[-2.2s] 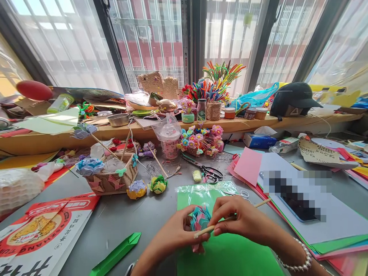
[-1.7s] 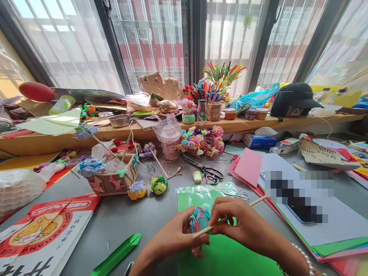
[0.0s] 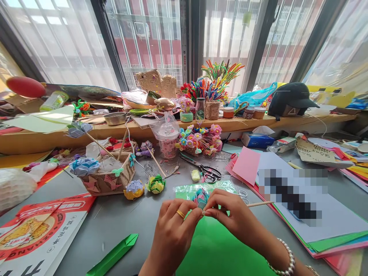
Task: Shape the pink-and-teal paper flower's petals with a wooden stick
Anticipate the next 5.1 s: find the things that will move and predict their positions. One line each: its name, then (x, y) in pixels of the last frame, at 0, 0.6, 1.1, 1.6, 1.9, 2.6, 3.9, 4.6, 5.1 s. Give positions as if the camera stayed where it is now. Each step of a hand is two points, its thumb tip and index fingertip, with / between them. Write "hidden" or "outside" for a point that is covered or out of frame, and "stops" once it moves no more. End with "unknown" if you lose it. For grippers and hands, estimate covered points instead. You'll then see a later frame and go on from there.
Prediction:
pink-and-teal paper flower: (201, 198) (201, 196) (199, 202) (200, 201) (199, 203) (197, 205) (190, 218) (189, 215) (187, 215)
wooden stick: (238, 207) (237, 208) (229, 208) (227, 206) (226, 206) (222, 209) (218, 211) (228, 220) (225, 220)
left hand: (197, 212)/(203, 213) (196, 214)/(204, 212) (176, 187)/(193, 185) (195, 204)/(197, 194) (196, 208)/(198, 194) (191, 204)/(198, 194) (192, 199)/(199, 198) (186, 194)/(196, 196) (187, 194)/(196, 196)
right hand: (204, 209)/(206, 217) (205, 212)/(201, 215) (209, 211)/(207, 217) (210, 209)/(209, 215) (211, 210)/(211, 217) (205, 220)/(205, 224) (204, 225)/(199, 233) (207, 222)/(202, 229) (201, 229)/(199, 228)

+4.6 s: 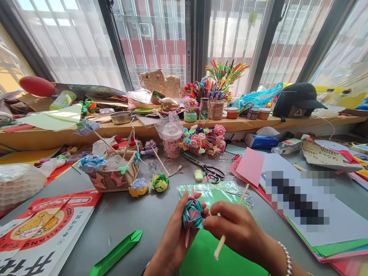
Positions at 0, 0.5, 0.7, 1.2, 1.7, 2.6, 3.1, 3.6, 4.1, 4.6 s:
pink-and-teal paper flower: (193, 213) (191, 213) (196, 216) (197, 217) (195, 218) (198, 222) (195, 216) (199, 202) (203, 200) (208, 205)
wooden stick: (232, 220) (229, 220) (230, 220) (232, 219) (231, 211) (230, 214) (232, 210) (237, 205) (237, 208) (239, 210)
left hand: (190, 192)/(200, 195) (191, 193)/(199, 195) (197, 196)/(202, 197) (205, 203)/(204, 204) (188, 193)/(204, 203) (199, 197)/(205, 208) (189, 191)/(197, 198) (186, 190)/(202, 186) (195, 196)/(205, 196) (207, 209)/(206, 191)
right hand: (211, 221)/(206, 228) (206, 227)/(203, 226) (209, 222)/(206, 231) (209, 220)/(206, 229) (206, 221)/(198, 201) (205, 222)/(198, 205) (203, 227)/(200, 201) (216, 209)/(211, 194) (221, 200)/(210, 195) (224, 200)/(212, 190)

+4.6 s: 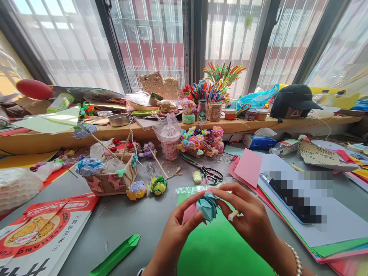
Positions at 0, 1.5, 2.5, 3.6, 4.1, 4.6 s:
pink-and-teal paper flower: (206, 207) (200, 211) (198, 206) (196, 214) (203, 237) (208, 229)
wooden stick: (236, 212) (242, 226) (242, 212) (230, 216) (240, 223) (235, 216)
left hand: (205, 211)/(204, 193) (204, 222)/(204, 200) (206, 216)/(203, 194) (200, 229)/(196, 204) (193, 240)/(200, 226) (202, 222)/(208, 218)
right hand: (222, 202)/(210, 192) (220, 215)/(212, 210) (222, 212)/(207, 204) (212, 215)/(202, 210) (217, 225)/(204, 224) (215, 212)/(210, 217)

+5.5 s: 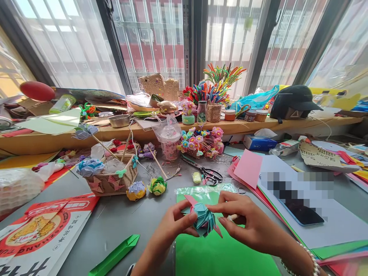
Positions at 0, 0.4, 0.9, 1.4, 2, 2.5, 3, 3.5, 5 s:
pink-and-teal paper flower: (203, 219) (201, 213) (202, 208) (196, 211) (201, 224) (199, 225) (203, 234) (193, 239) (192, 205)
wooden stick: (235, 217) (231, 216) (232, 211) (227, 219) (232, 219) (233, 220) (231, 205) (223, 200) (226, 210)
left hand: (201, 214)/(203, 209) (192, 206)/(196, 198) (195, 210)/(188, 187) (210, 225)/(191, 195) (215, 252)/(207, 210) (211, 246)/(207, 216) (205, 248)/(210, 226) outside/(204, 228) (190, 205)/(193, 193)
right hand: (220, 222)/(203, 214) (210, 227)/(200, 203) (212, 210)/(211, 219) (205, 218)/(205, 218) (210, 225)/(216, 232) (209, 225)/(213, 229) (214, 211)/(210, 204) (217, 202)/(208, 198) (211, 214)/(219, 223)

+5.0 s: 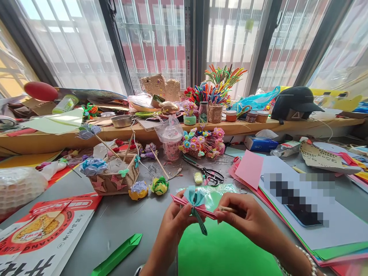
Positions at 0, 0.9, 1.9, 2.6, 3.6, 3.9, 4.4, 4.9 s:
pink-and-teal paper flower: (195, 204) (197, 202) (204, 228) (219, 252) (221, 258) (220, 258) (211, 258) (217, 245)
wooden stick: (228, 209) (229, 205) (225, 211) (233, 218) (232, 220) (233, 221) (230, 228) (226, 217)
left hand: (193, 204)/(196, 193) (193, 199)/(198, 192) (206, 223)/(212, 227) (212, 237)/(211, 236) (213, 241)/(215, 242) (212, 241)/(214, 244) (213, 247)/(216, 253) (210, 231)/(210, 232)
right hand: (214, 214)/(222, 223) (213, 206)/(221, 228) (210, 216)/(209, 220) (210, 237)/(213, 230) (210, 249)/(217, 234) (209, 251)/(218, 235) (214, 260)/(216, 249) (213, 233)/(215, 233)

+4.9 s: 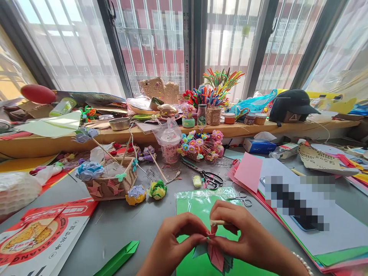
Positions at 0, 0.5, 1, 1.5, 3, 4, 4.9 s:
pink-and-teal paper flower: (216, 253) (212, 238) (212, 237) (212, 237) (205, 220) (203, 213) (214, 260)
wooden stick: (225, 223) (231, 221) (233, 219) (233, 219) (235, 225) stops
left hand: (209, 238)/(209, 238) (204, 229)/(205, 232) (204, 228)/(203, 228) (204, 227)/(205, 229) (195, 228)/(208, 230) (201, 232)/(210, 224) (209, 247)/(206, 244)
right hand: (212, 240)/(214, 240) (210, 231)/(212, 235) (210, 229)/(212, 234) (209, 228)/(210, 233) (216, 226)/(207, 230) (221, 231)/(204, 225) (208, 238)/(211, 240)

